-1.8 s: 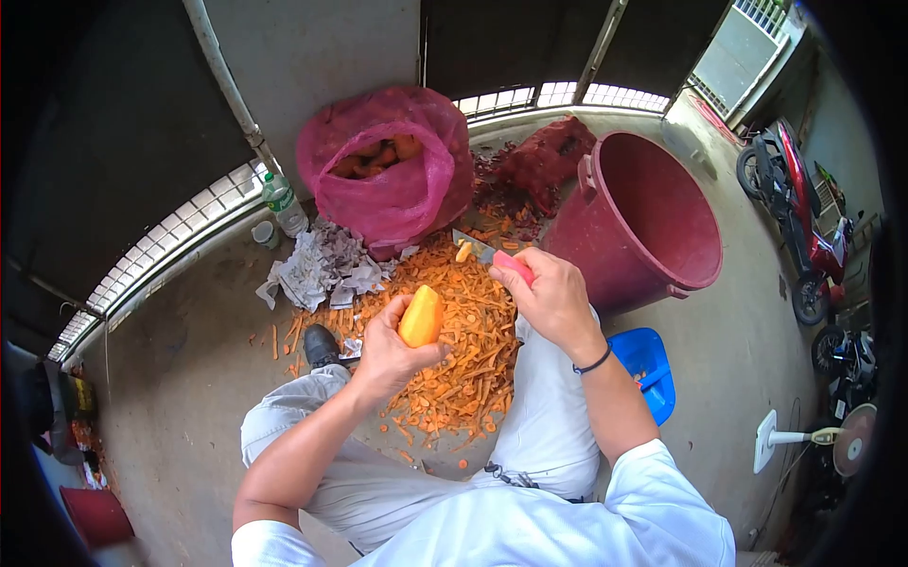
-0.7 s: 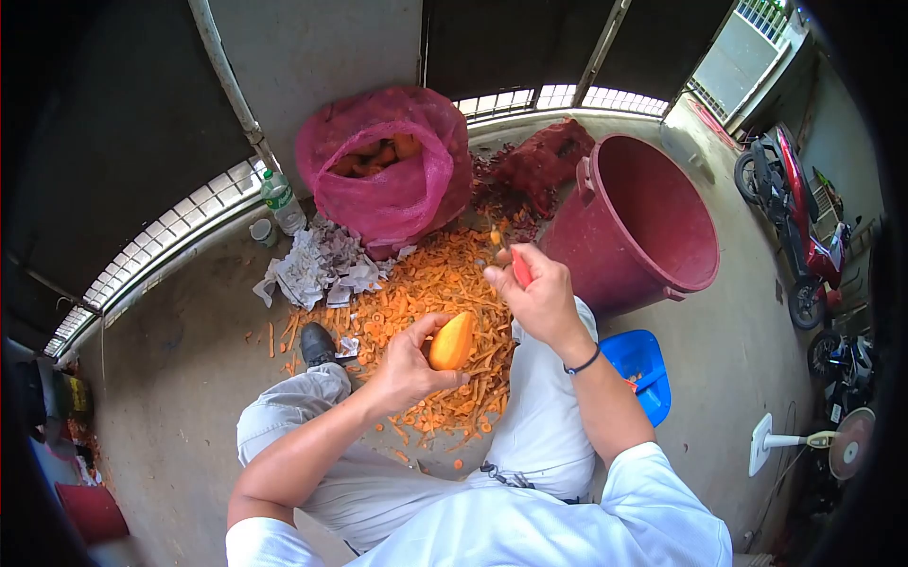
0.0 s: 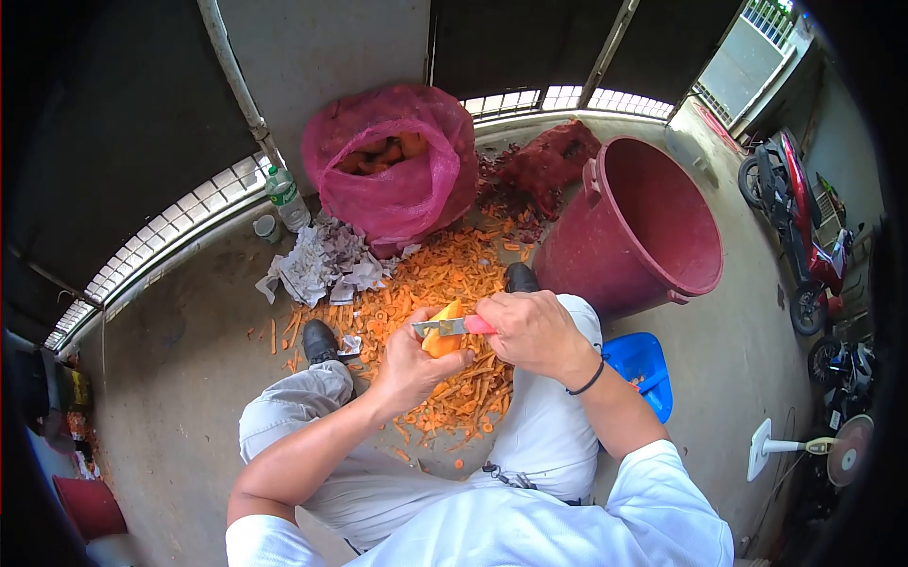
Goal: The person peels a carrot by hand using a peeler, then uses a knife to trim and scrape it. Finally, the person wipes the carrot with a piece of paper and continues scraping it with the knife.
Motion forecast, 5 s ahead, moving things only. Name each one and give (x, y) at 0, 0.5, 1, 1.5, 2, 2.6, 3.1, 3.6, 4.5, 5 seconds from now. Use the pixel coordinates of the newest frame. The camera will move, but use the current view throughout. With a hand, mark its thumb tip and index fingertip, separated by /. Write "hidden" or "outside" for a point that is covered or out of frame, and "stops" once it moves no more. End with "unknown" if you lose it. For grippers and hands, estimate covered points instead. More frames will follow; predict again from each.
short peeled carrot: (443, 332) (439, 325) (439, 323) (435, 319) (443, 316) (430, 315) (423, 314) (425, 323) (414, 320) (426, 337)
knife with pink-red handle: (467, 325) (513, 279) (472, 325) (601, 273) (626, 319) (502, 273) (444, 329) (458, 333) (452, 330) (465, 341)
left hand: (475, 356)/(455, 318) (470, 351)/(451, 309) (468, 345)/(447, 309) (465, 346)/(444, 294) (450, 342)/(445, 274) (434, 331)/(440, 284) (450, 338)/(440, 310) (446, 354)/(440, 326) (449, 350)/(438, 319) (447, 380)/(447, 350)
right hand: (487, 323)/(492, 318) (488, 299)/(499, 285) (471, 343)/(492, 328) (591, 279)/(602, 285) (621, 327)/(619, 320) (507, 291)/(506, 267) (457, 344)/(485, 331) (470, 350)/(499, 338) (466, 350)/(504, 335) (480, 362)/(515, 341)

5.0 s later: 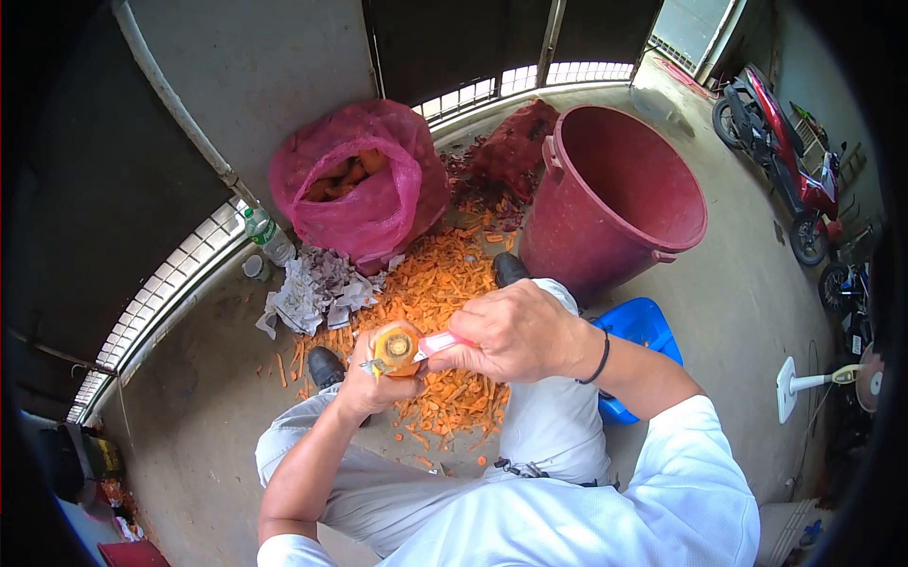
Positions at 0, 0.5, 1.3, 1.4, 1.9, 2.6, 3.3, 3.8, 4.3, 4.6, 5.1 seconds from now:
short peeled carrot: (396, 347) (404, 323) (412, 336) (412, 331) (412, 335) (407, 334) (422, 323) (428, 334) (422, 328) stops
knife with pink-red handle: (426, 346) (461, 251) (436, 312) (439, 333) (454, 331) (478, 293) (448, 324) (466, 299) (454, 327) (461, 320) (457, 329)
left hand: (424, 385)/(418, 356) (430, 350)/(417, 316) (433, 350)/(402, 319) (435, 352)/(407, 329) (434, 350)/(400, 324) (428, 344)/(394, 318) (435, 347)/(416, 316) (438, 358)/(414, 322) (440, 356)/(423, 314) (442, 356)/(415, 313) (436, 353)/(410, 319)
right hand: (442, 364)/(477, 337) (458, 276)/(479, 279) (444, 325)/(458, 305) (448, 346)/(468, 327) (461, 341)/(484, 327) (480, 305)/(494, 294) (461, 340)/(483, 318) (474, 321)/(499, 306) (466, 338)/(497, 320) (470, 333)/(501, 318) (466, 343)/(502, 328)

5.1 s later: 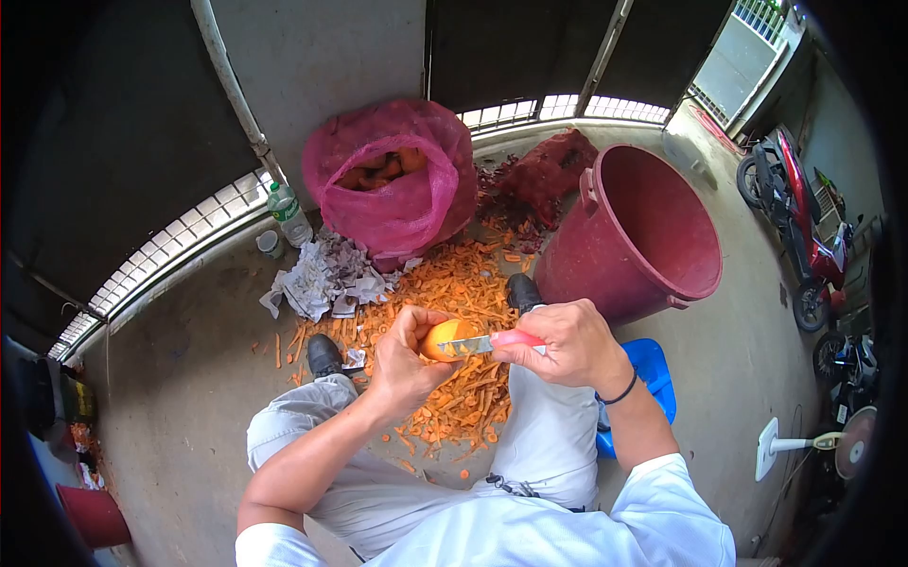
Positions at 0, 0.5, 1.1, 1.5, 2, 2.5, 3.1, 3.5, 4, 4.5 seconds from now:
short peeled carrot: (447, 339) (444, 341) (444, 341) (442, 338) (438, 325) (428, 323) (430, 327) (428, 322) (436, 331) (443, 337)
knife with pink-red handle: (492, 342) (503, 321) (523, 312) (498, 343) (510, 301) (454, 356) (532, 257) (477, 324) (516, 284) (479, 305)
left hand: (461, 362)/(442, 324) (453, 356)/(438, 325) (447, 357)/(435, 322) (443, 357)/(433, 323) (456, 351)/(435, 309) (429, 345)/(433, 311) (438, 351)/(441, 316) (448, 329)/(433, 309) (457, 336)/(451, 322) (453, 337)/(467, 327)
right hand: (500, 356)/(534, 346) (510, 340)/(542, 332) (527, 329)/(567, 325) (505, 360)/(542, 349) (512, 323)/(520, 304) (468, 369)/(454, 301) (499, 294)/(504, 284) (442, 366)/(445, 325) (475, 312)/(475, 299) (450, 346)/(445, 322)

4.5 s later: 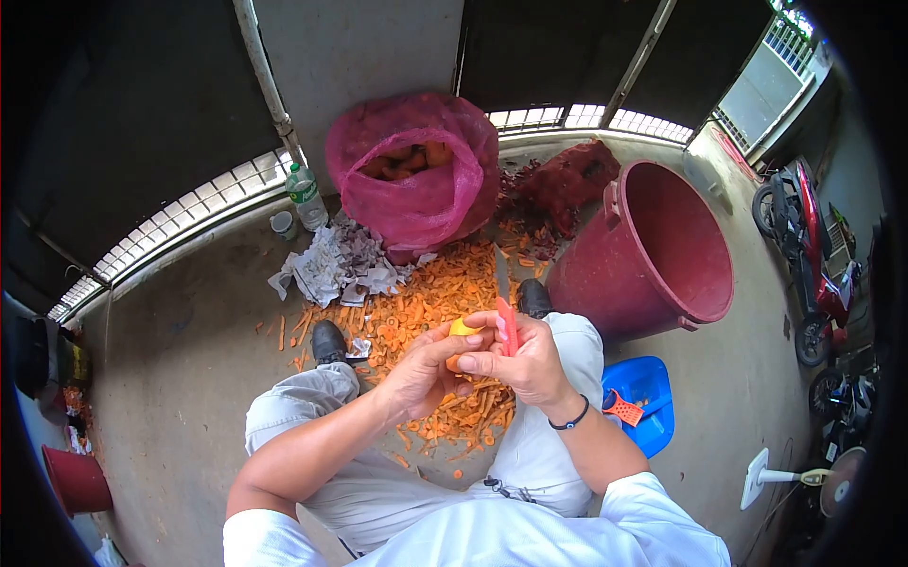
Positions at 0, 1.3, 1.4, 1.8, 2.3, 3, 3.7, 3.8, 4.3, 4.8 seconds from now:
short peeled carrot: (464, 337) (468, 317) (472, 323) (474, 330) (512, 322) (679, 275) hidden hidden hidden hidden
knife with pink-red handle: (505, 309) (552, 281) (541, 288) (496, 304) (545, 294) (702, 254) (577, 297) (544, 295) (515, 285) (482, 303)
left hand: (475, 338)/(488, 329) (468, 330)/(474, 308) (475, 332)/(477, 310) (475, 330)/(475, 331) (468, 320)/(458, 280) (450, 297)/(466, 306) (462, 309)/(470, 315) (469, 313)/(472, 307) (461, 314)/(472, 315) (464, 310)/(441, 276)
right hand: (473, 347)/(469, 322) (551, 330)/(551, 294) (528, 329)/(531, 294) (474, 360)/(481, 309) (512, 356)/(521, 295) (686, 271)/(701, 262) (541, 328)/(549, 315) (497, 334)/(516, 311) (485, 329)/(496, 296) (496, 328)/(465, 321)

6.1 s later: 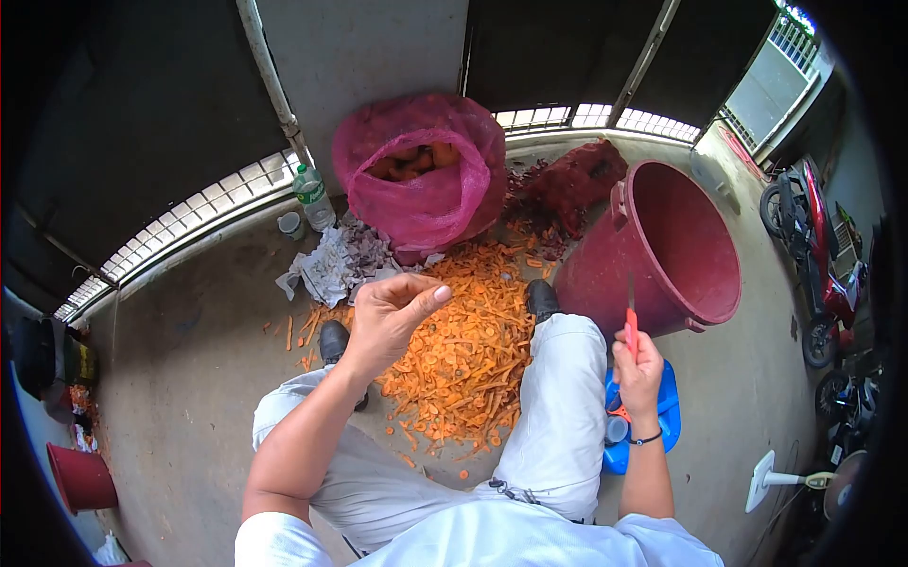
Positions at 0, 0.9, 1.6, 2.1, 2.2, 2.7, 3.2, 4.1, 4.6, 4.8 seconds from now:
knife with pink-red handle: (631, 320) (638, 352) (653, 385) hidden hidden hidden hidden hidden hidden hidden
long unpeeled carrot: hidden hidden hidden hidden hidden hidden hidden (392, 158) (445, 268) (453, 277)
left hand: (443, 296)/(438, 283) (430, 277)/(460, 290) (468, 325)/(464, 305) (467, 313)/(468, 310) (470, 316)/(469, 309) (427, 288)/(442, 288) (265, 206)/(336, 198) (343, 229)/(325, 213) (427, 290)/(432, 269) (432, 283)/(446, 282)
right hand: (617, 345)/(617, 340) (630, 368)/(636, 367) (651, 398)/(658, 394) (642, 358)/(652, 347) (605, 337)/(613, 324) (459, 252)/(473, 219) (442, 222)/(447, 210) (417, 160)/(420, 153) (484, 278)/(460, 239) (491, 271)/(473, 223)

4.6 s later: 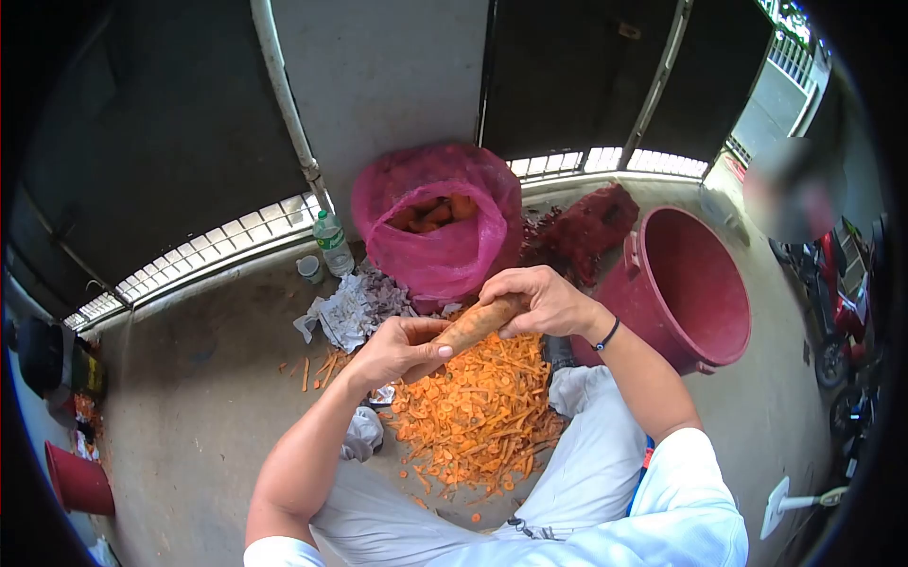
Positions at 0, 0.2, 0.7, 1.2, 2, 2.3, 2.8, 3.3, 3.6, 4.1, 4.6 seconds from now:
long unpeeled carrot: (468, 329) (475, 337) (493, 341) (476, 344) (450, 325) (444, 326) (441, 333) (455, 344) (464, 355) (460, 354) (456, 364)
orange peeler: (647, 458) (647, 458) (647, 458) (647, 458) (647, 458) (647, 458) (645, 449) (596, 371) (488, 373) (480, 369) (499, 345)
left hand: (452, 350)/(455, 328) (456, 343)/(468, 341) (471, 335)/(480, 347) (453, 353)/(467, 333) (432, 343)/(449, 313) (434, 343)/(442, 310) (413, 322)/(437, 318) (427, 333)/(449, 333) (442, 342)/(459, 347) (439, 346)/(450, 350) (435, 354)/(457, 347)
right hand: (505, 338)/(483, 302) (512, 333)/(495, 285) (511, 328)/(499, 286) (503, 363)/(497, 288) (656, 445)/(664, 435) (642, 461)/(652, 441) (645, 457)/(651, 448) (598, 381)/(596, 365) (496, 383)/(495, 364) (485, 377)/(486, 357) (507, 356)/(506, 341)

